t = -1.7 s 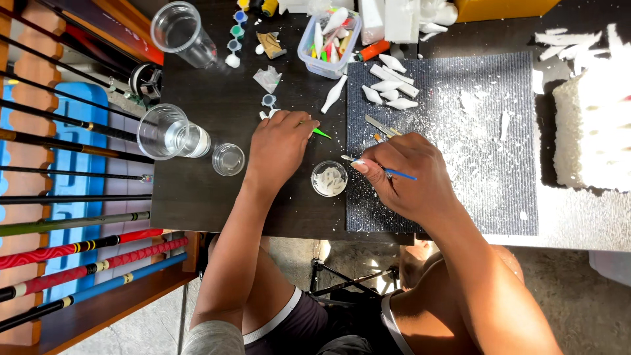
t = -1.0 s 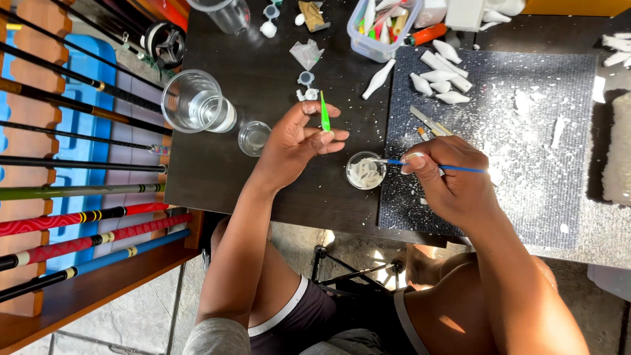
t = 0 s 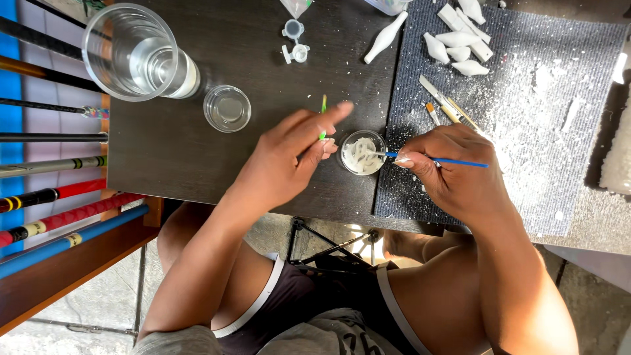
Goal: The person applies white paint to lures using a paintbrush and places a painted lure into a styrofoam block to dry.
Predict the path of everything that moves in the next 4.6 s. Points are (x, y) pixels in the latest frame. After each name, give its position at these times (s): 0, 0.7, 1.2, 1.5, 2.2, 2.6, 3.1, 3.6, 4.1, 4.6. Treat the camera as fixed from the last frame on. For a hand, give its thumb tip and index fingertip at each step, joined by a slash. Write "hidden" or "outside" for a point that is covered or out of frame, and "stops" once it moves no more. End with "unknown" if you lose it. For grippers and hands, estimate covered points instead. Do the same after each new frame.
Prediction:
green fishing lure: (322, 128) (348, 120) (349, 121) (348, 120) (319, 118) (318, 113) (329, 114) (334, 116) (336, 115) (353, 133)
blue paintbrush with white bristles: (432, 160) (429, 157) (423, 158) (426, 147) (458, 122) (454, 125) (455, 124) (462, 124) (463, 123) (465, 132)
left hand: (323, 141)/(344, 109) (355, 175)/(366, 117) (354, 179)/(369, 118) (353, 180)/(368, 117) (335, 143)/(338, 107) (331, 140)/(327, 88) (341, 142)/(339, 81) (343, 140)/(339, 77) (349, 144)/(330, 67) (361, 165)/(357, 92)
right hand: (408, 157)/(403, 161) (399, 154)/(397, 168) (397, 159)/(391, 166) (401, 139)/(394, 159) (490, 88)/(451, 123) (501, 81)/(471, 119) (503, 82)/(458, 119) (501, 82)/(453, 115) (501, 82)/(453, 117) (468, 131)/(455, 124)

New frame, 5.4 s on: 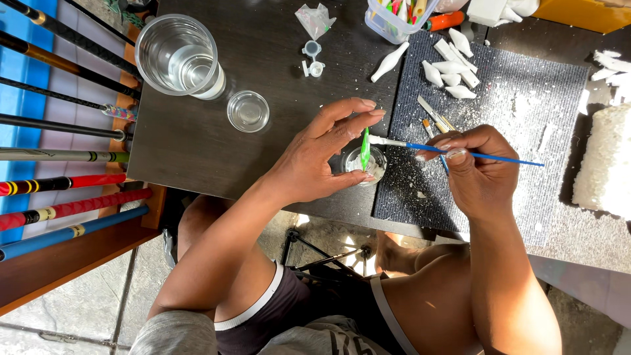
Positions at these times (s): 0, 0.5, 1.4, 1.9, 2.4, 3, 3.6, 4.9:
green fishing lure: (365, 150) (366, 152) (369, 157) (367, 154) (368, 157) (370, 157) (369, 158) (371, 162)
blue paintbrush with white bristles: (456, 152) (456, 156) (468, 154) (459, 158) (471, 160) (469, 160) (461, 161) (462, 152)
left hand: (371, 173)/(376, 118) (371, 176)/(377, 120) (376, 182)/(384, 125) (377, 184)/(381, 120) (375, 180)/(382, 122) (371, 184)/(384, 124) (371, 184)/(384, 126) (375, 193)/(383, 133)
right hand: (454, 156)/(449, 147) (453, 151)/(448, 156) (462, 152)/(454, 149) (449, 155)/(441, 156) (473, 159)/(460, 156) (465, 156)/(455, 153) (452, 154)/(446, 157) (466, 136)/(443, 149)

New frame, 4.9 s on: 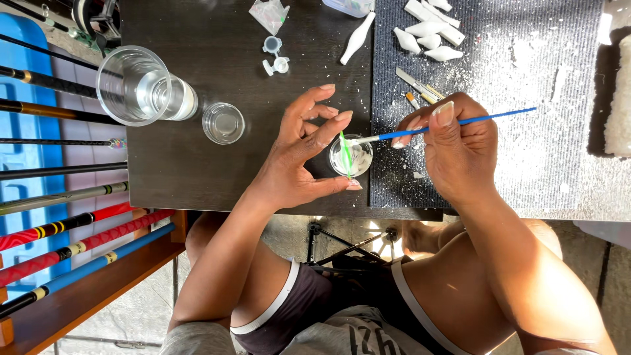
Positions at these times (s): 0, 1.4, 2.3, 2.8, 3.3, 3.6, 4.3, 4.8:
green fishing lure: (346, 155) (345, 157) (344, 156) (345, 157) (348, 160) (350, 161) (350, 162) (337, 166)
blue paintbrush with white bristles: (441, 126) (443, 160) (445, 154) (443, 144) (450, 133) (451, 127) (454, 133) (438, 144)
left hand: (359, 185)/(349, 123) (358, 187)/(348, 124) (358, 189)/(347, 123) (358, 191)/(348, 126) (360, 192)/(353, 128) (360, 190)/(356, 129) (359, 193)/(357, 131) (343, 204)/(344, 131)
right hand: (440, 109)/(421, 126) (429, 159)/(420, 161) (431, 150)/(419, 157) (431, 139)/(427, 146) (444, 125)/(433, 133) (447, 118)/(438, 126) (450, 123)/(439, 133) (427, 141)/(410, 146)

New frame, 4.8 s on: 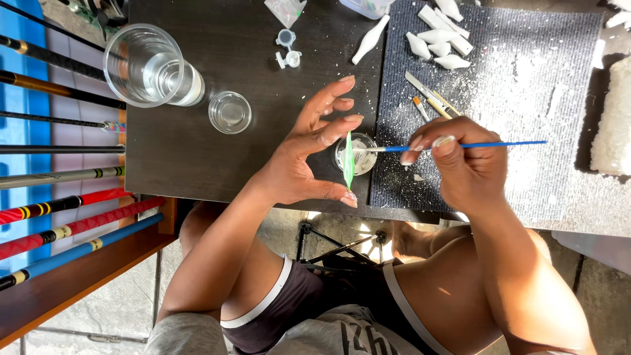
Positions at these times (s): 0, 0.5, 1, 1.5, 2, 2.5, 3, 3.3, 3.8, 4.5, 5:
green fishing lure: (349, 161) (352, 158) (354, 160) (356, 158) (351, 153) (350, 149) (350, 147) (351, 148) (350, 151) (375, 165) (376, 168)
blue paintbrush with white bristles: (450, 146) (447, 133) (436, 129) (431, 138) (437, 193) (441, 211) (432, 227) (435, 224) (443, 220) (431, 129) (434, 129)
left hand: (351, 199)/(359, 127) (355, 197)/(360, 121) (356, 197)/(363, 125) (360, 193)/(363, 123) (360, 187)/(358, 120) (359, 186)/(355, 114) (357, 188)/(356, 114) (356, 187)/(356, 114) (358, 191)/(357, 114) (386, 193)/(388, 133) (385, 193)/(391, 138)
right hand: (440, 142)/(420, 146) (447, 127)/(430, 129) (444, 115)/(425, 131) (453, 131)/(438, 135) (435, 198)/(418, 184) (438, 221)/(425, 201) (428, 238)/(417, 219) (427, 232)/(414, 213) (437, 225)/(423, 208) (400, 147)/(416, 131) (391, 149)/(412, 131)

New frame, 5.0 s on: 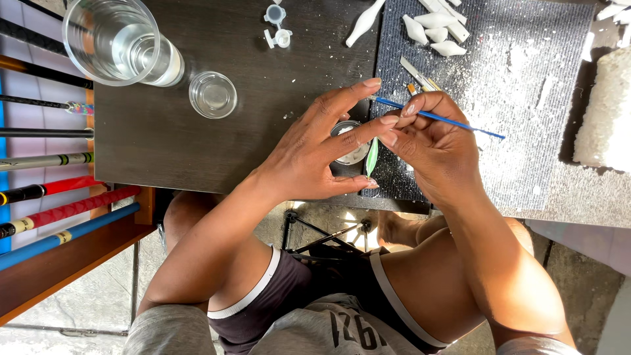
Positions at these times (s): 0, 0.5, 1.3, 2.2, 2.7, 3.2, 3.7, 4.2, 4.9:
green fishing lure: (372, 156) (373, 155) (374, 153) (354, 133) (352, 129) (350, 129) (349, 129) (362, 140) (380, 143)
blue paintbrush with white bristles: (432, 116) (431, 114) (426, 111) (430, 167) (430, 184) (444, 199) (458, 191) (418, 127) (440, 110)
left hand: (379, 182)/(389, 124) (380, 185)/(382, 119) (376, 180)/(378, 119) (369, 160)/(350, 98) (367, 159)/(348, 96) (368, 161)/(346, 94) (367, 164)/(344, 95) (374, 166)/(360, 107) (385, 140)/(389, 112)
right hand: (387, 137)/(410, 118) (387, 136)/(405, 113) (389, 134)/(405, 111) (427, 176)/(414, 158) (426, 189)/(410, 175) (436, 198)/(415, 186) (459, 194)/(433, 181) (413, 135)/(401, 120) (380, 129)/(419, 110)

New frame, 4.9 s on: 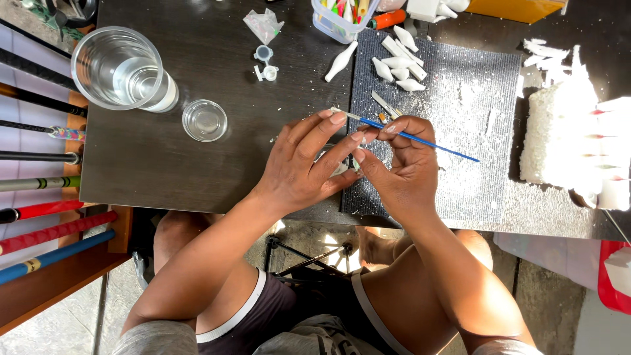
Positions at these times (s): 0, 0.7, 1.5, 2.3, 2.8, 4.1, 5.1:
green fishing lure: (356, 163) (363, 156) (354, 155) (322, 143) (321, 143) (328, 145) (331, 142)
blue paintbrush with white bristles: (405, 135) (415, 125) (405, 121) (410, 166) (414, 175) (412, 179) (397, 191)
left hand: (360, 161)/(362, 136) (365, 164)/(367, 133) (360, 170)/(355, 131) (332, 170)/(316, 110) (339, 168)/(314, 110) (349, 164)/(318, 114) (343, 158)/(317, 115)
right hand: (356, 152)/(388, 135) (363, 149)/(394, 125) (361, 147)/(389, 123) (407, 165)/(399, 154) (409, 169)/(391, 165) (416, 191)/(395, 168) (385, 186)/(375, 186)

